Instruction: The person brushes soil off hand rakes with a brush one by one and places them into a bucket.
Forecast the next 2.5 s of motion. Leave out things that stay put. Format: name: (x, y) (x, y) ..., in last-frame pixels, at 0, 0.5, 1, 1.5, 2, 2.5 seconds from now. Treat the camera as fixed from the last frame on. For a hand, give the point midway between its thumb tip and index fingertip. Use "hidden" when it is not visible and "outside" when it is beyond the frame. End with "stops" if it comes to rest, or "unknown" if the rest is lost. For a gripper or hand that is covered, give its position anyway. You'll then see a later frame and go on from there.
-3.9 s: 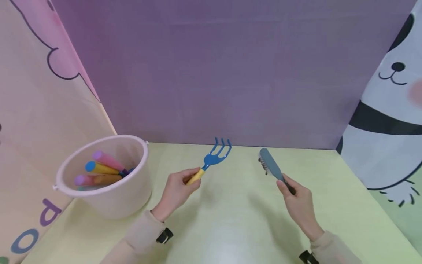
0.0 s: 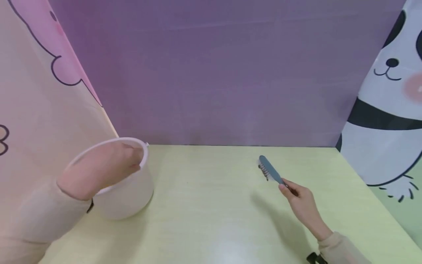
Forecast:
gray-blue cleaning brush: (276, 176) (282, 177) (282, 182) (278, 187) (274, 186) (271, 188)
left hand: (142, 169) (184, 201) (202, 194) (202, 202) (202, 206) unknown
right hand: (281, 181) (287, 183) (285, 184) (278, 186) (276, 188) (272, 192)

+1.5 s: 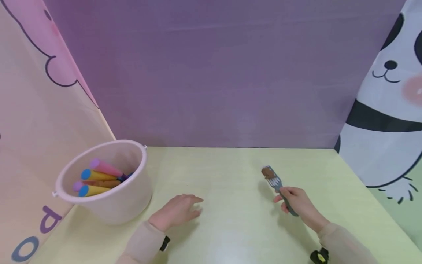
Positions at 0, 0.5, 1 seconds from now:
right hand: (278, 189) (276, 190) (272, 194)

